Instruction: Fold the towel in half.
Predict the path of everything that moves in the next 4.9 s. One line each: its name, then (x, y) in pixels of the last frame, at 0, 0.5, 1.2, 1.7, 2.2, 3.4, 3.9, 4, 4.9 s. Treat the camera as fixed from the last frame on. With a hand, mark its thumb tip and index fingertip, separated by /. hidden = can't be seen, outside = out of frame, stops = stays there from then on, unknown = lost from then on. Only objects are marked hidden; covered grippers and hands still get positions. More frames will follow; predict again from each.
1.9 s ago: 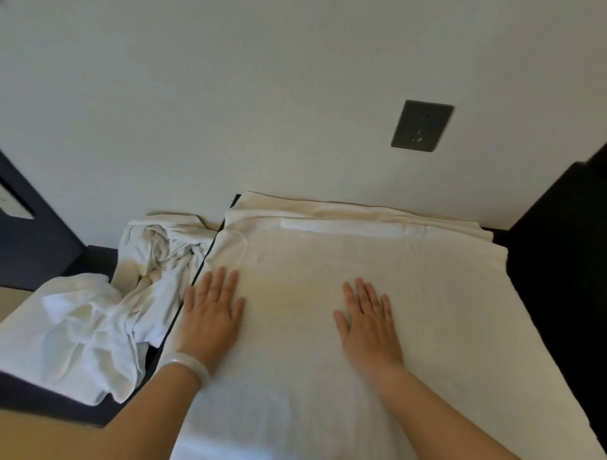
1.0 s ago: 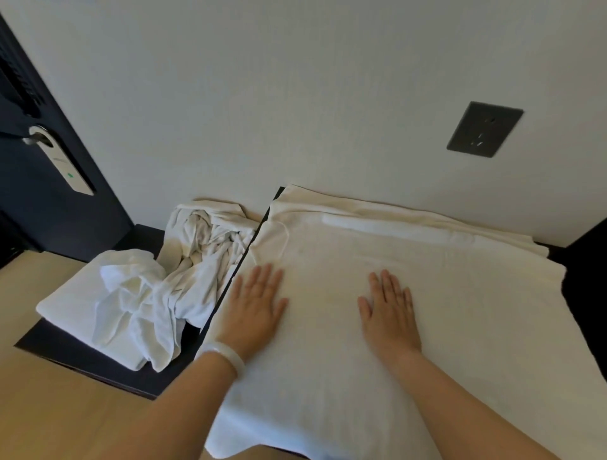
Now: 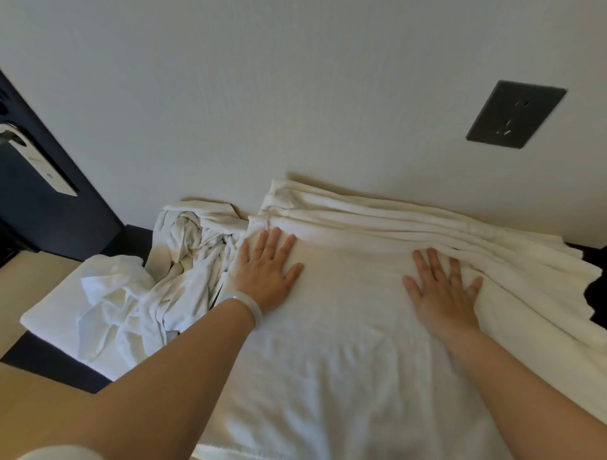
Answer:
large white towel: (408, 289) (405, 307) (384, 346) (383, 356) (386, 354) (386, 335) (393, 341) (391, 339) (387, 335)
left hand: (297, 262)/(288, 233) (273, 345)/(271, 306) outside/(237, 445) outside outside (421, 421)/(418, 373) (436, 449)/(428, 385) (435, 446)/(427, 386) (431, 440)/(426, 384)
right hand: (408, 277)/(420, 251) (355, 341)/(361, 308) outside outside outside outside outside outside outside

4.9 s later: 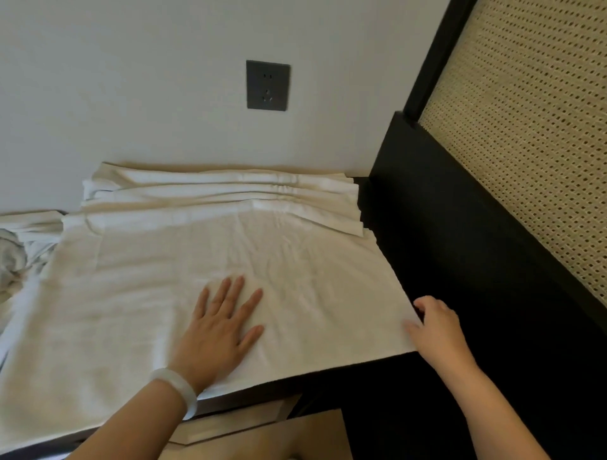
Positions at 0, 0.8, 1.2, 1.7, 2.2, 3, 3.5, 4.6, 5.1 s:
large white towel: (216, 266) (235, 269) (213, 270) (208, 274) (210, 268) (214, 239) (228, 226) (212, 276) (193, 210)
left hand: (257, 323)/(255, 292) (190, 345)/(188, 315) outside outside outside (35, 223)/(39, 234) (84, 223)/(86, 235) (24, 278)/(25, 303) (16, 137)/(33, 149)
right hand: (405, 322)/(415, 305) (184, 327)/(191, 309) (178, 327)/(186, 301) (174, 330)/(181, 296) (180, 335)/(183, 309) (259, 251)/(260, 261) (240, 211)/(245, 218) (275, 299)/(290, 290) (260, 146)/(266, 150)

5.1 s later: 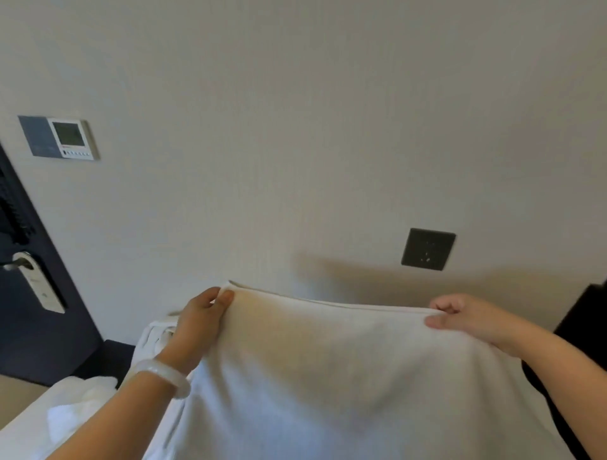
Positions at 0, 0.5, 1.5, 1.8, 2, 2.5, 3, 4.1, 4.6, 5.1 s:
large white towel: (351, 389) (356, 364) (350, 411) (351, 405) (352, 407) (349, 404) (352, 353) (401, 255) (465, 291) (379, 401)
left hand: (229, 291)/(236, 299) (255, 311)/(254, 324) (246, 334)/(243, 347) (248, 331)/(240, 347) (252, 334)/(250, 343) (259, 329)/(254, 347) (255, 239)/(250, 260) (239, 143)/(243, 148) (235, 133)/(235, 157) (253, 308)/(260, 303)
right hand: (427, 324)/(435, 332) (387, 333)/(393, 338) (390, 360)/(398, 361) (376, 362)/(389, 358) (376, 363)/(393, 362) (384, 364)/(407, 361) (435, 321)/(449, 334) (517, 173)/(528, 162) (588, 190)/(598, 190) (425, 334)/(432, 338)

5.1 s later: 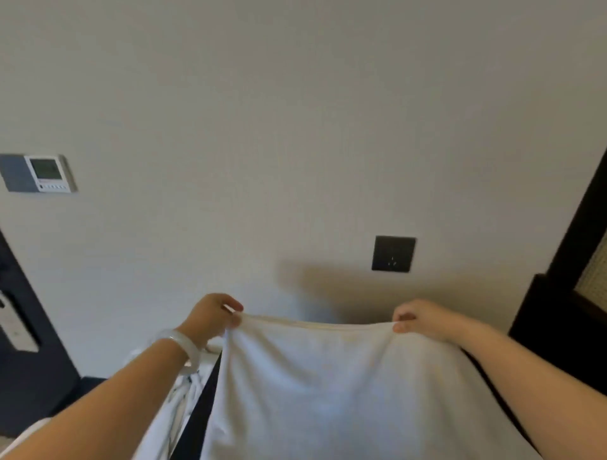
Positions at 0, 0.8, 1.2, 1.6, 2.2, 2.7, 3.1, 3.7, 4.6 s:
large white towel: (356, 398) (351, 394) (342, 392) (336, 388) (332, 383) (334, 377) (316, 385) (303, 392) (329, 396)
left hand: (233, 321)/(239, 316) (286, 377)/(285, 362) (240, 382)/(228, 370) (246, 347)/(238, 339) (258, 319)/(254, 327) (244, 317)/(245, 336) (215, 387)/(227, 400) (202, 436)/(199, 450) (232, 419)/(226, 390)
right hand: (395, 331)/(400, 333) (310, 369)/(310, 356) (304, 356)/(309, 349) (328, 338)/(338, 333) (340, 328)/(347, 334) (268, 350)/(268, 340) (241, 350)/(244, 328) (238, 353)/(242, 332) (297, 395)/(302, 377)

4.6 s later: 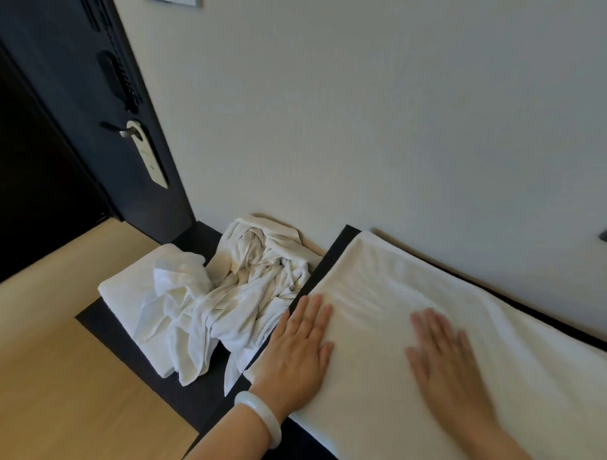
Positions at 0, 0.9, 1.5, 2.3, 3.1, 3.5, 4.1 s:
large white towel: (451, 370) (460, 434) (486, 435) (493, 450) (497, 439) (485, 439) (479, 417)
left hand: (329, 339)/(325, 304) outside/(485, 432) outside/(505, 429) outside/(523, 438) outside/(562, 445) (568, 437)/(580, 400) outside
right hand: (406, 346)/(410, 323) outside outside outside outside outside outside

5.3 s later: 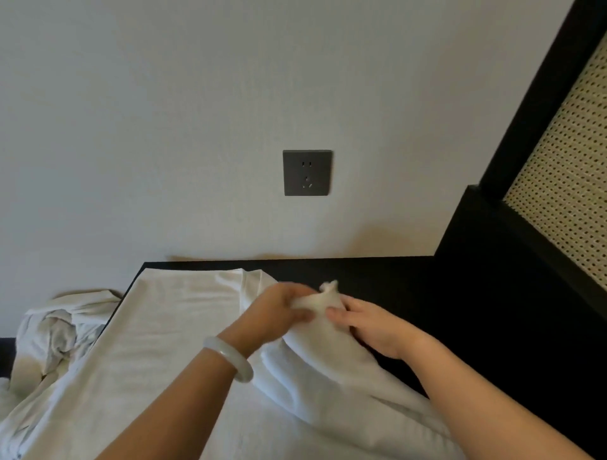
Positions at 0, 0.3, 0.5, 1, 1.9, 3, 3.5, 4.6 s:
large white towel: (251, 375) (283, 348) (300, 335) (323, 342) (330, 347) (283, 342) (303, 323) (298, 329)
left hand: (314, 312)/(323, 297) (357, 258)/(364, 252) (378, 254)/(382, 248) (392, 276)/(386, 270) (404, 286)/(415, 269) (320, 316)/(319, 307) (353, 255)/(350, 249) (325, 267)/(323, 267)
right hand: (323, 314)/(319, 304) (406, 325)/(398, 309) (432, 320)/(441, 315) (465, 436)/(498, 445) (474, 368)/(470, 350) (311, 329)/(311, 309) (415, 286)/(423, 273) (417, 274)/(419, 272)

